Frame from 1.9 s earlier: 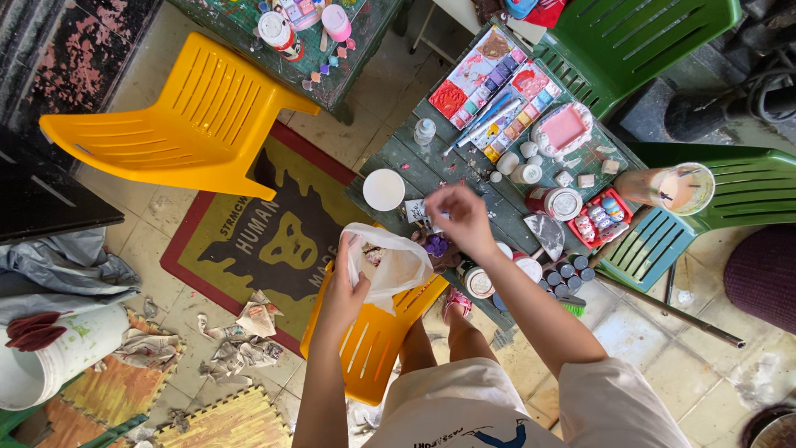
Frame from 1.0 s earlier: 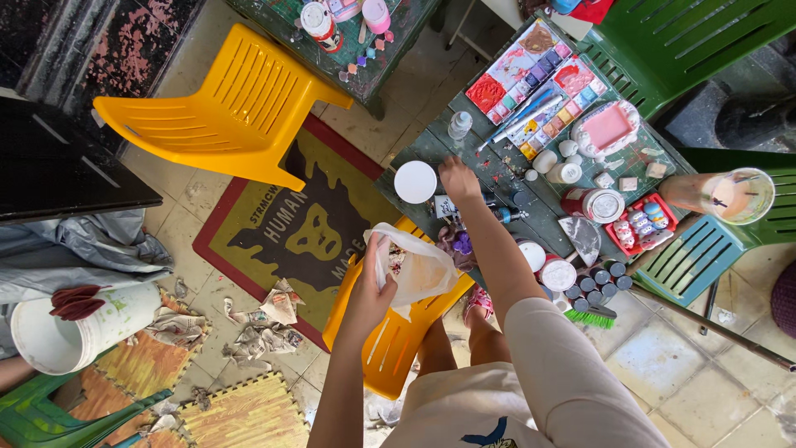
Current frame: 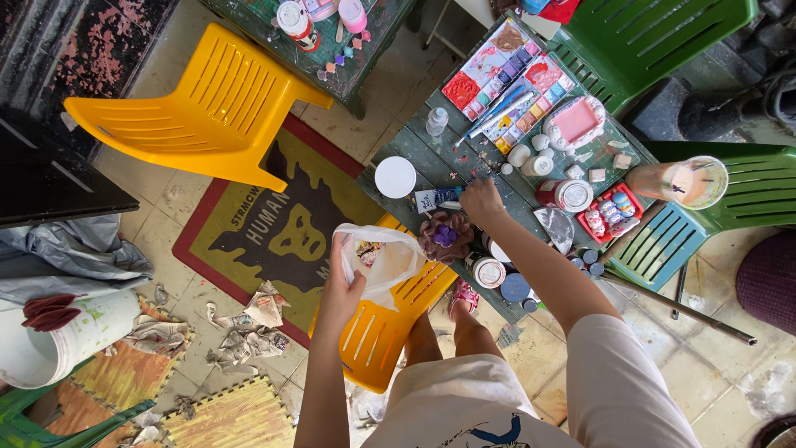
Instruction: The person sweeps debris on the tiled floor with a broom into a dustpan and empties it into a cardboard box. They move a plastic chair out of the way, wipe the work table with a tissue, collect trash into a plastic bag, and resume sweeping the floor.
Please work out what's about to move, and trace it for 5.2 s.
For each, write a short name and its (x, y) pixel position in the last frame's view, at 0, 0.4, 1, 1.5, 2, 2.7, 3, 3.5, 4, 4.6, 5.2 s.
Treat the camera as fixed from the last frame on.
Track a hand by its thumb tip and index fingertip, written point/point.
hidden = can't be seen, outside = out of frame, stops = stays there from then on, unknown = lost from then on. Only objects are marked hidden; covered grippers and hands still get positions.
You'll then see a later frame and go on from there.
white plastic bag: (382, 260) (384, 259) (383, 259) (387, 260) (387, 260) (394, 257) (415, 252) (418, 251) (413, 255) (423, 247) (427, 249)
pair of blue paint tubes: (442, 200) (436, 200) (430, 169) stops
left hand: (361, 274)/(337, 231) (361, 274)/(338, 232) (362, 272)/(339, 230) (363, 274)/(344, 231) (363, 274)/(342, 232) (372, 272)/(353, 228) (393, 266)/(371, 220) (396, 266)/(374, 220) (390, 270)/(369, 225) (400, 260)/(381, 214) (409, 261)/(391, 214)
right hand: (468, 211)/(467, 200) (446, 211)/(446, 182) (466, 147)/(464, 137) (470, 172)/(469, 168) (461, 150)/(457, 136) (454, 168)/(454, 160) (436, 220)/(431, 213) (483, 172)/(486, 136) (477, 160)/(482, 148) (478, 169)/(480, 167) (443, 240)/(434, 232)

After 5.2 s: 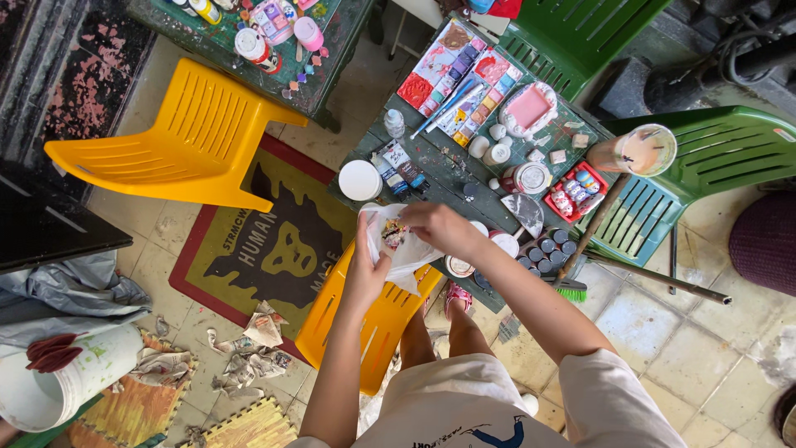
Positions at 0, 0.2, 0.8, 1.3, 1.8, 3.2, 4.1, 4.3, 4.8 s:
white plastic bag: (400, 244) (401, 244) (398, 246) (401, 241) (402, 241) (579, 410) outside outside outside
left hand: (385, 257)/(362, 213) (379, 259)/(357, 216) (377, 258)/(353, 216) (383, 255)/(359, 210) (371, 270)/(372, 238) outside outside outside outside
right hand: (412, 232)/(403, 225) (434, 215)/(427, 206) (449, 167)/(455, 162) (426, 215)/(427, 208) (462, 257)/(447, 248) outside outside outside outside

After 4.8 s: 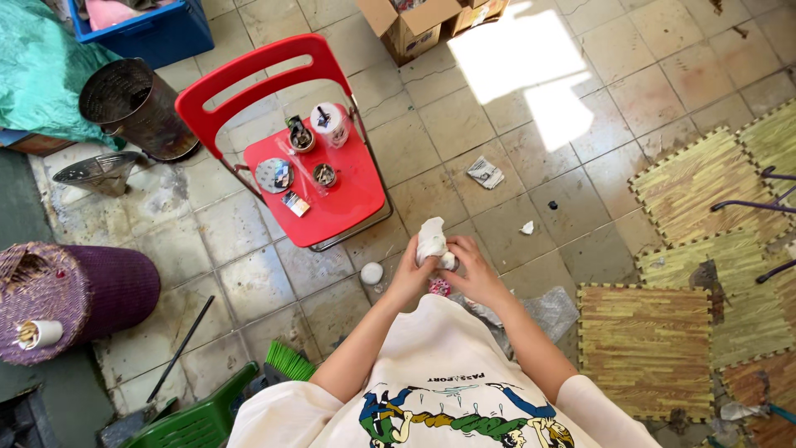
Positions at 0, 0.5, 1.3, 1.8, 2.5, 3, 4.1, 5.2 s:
white plastic bag: (433, 243) (459, 191) (436, 28) outside outside hidden hidden hidden
broom with green bristles: (286, 363) (286, 363) (286, 363) (286, 363) (286, 363) (286, 363) (286, 363) (266, 405)
left hand: (438, 256)/(433, 231) (477, 190)/(466, 160) outside outside (388, 146)/(377, 151) (389, 282)/(379, 289) outside outside
right hand: (440, 274)/(441, 250) (481, 177)/(475, 163) outside outside (357, 78)/(353, 87) (336, 214)/(334, 221) outside outside

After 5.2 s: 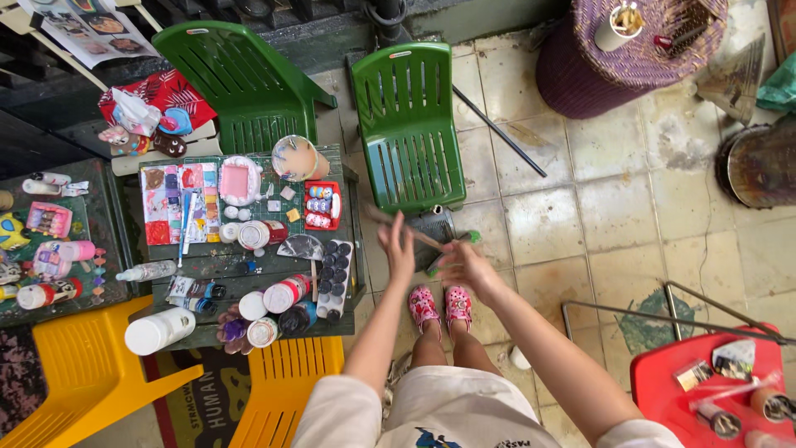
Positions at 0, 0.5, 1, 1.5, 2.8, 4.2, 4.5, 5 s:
broom with green bristles: (423, 238) (469, 310) (514, 331) (532, 324) (448, 234) (446, 224) (449, 274) (454, 252)
gray long-handled dustpan: (429, 235) (429, 235) (432, 245) (396, 269) (411, 322) (396, 330) (400, 338) (393, 328)
left hand: (413, 216)/(399, 195) (438, 276)/(452, 268) (450, 215)/(446, 213) (388, 302)/(388, 301) (385, 410)/(386, 400) (356, 437)/(367, 428) (353, 443)/(360, 434) (355, 445)/(361, 433)
right hand: (454, 239)/(442, 247) (477, 332)/(473, 339) (538, 391)/(528, 393) (583, 408)/(582, 382) (476, 280)/(464, 250) (462, 275)/(451, 244) (481, 358)/(474, 314) (504, 327)/(483, 296)

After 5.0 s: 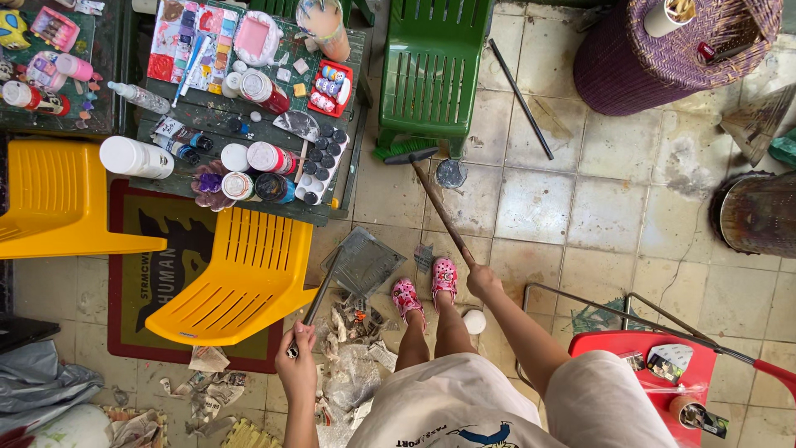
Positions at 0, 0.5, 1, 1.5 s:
broom with green bristles: (443, 214) (462, 255) (472, 257) (504, 241)
gray long-handled dustpan: (363, 263) (365, 275) (384, 268) (391, 257)
round dark plastic lid: (451, 173) (451, 173) (456, 180) (445, 205)
left hand: (298, 327)/(307, 323) (299, 322)/(309, 322) (314, 310)/(325, 312) (327, 294)/(337, 295)
right hand: (470, 271)/(460, 239) (488, 330)/(488, 292) (480, 324)/(485, 284) (512, 308)/(519, 274)

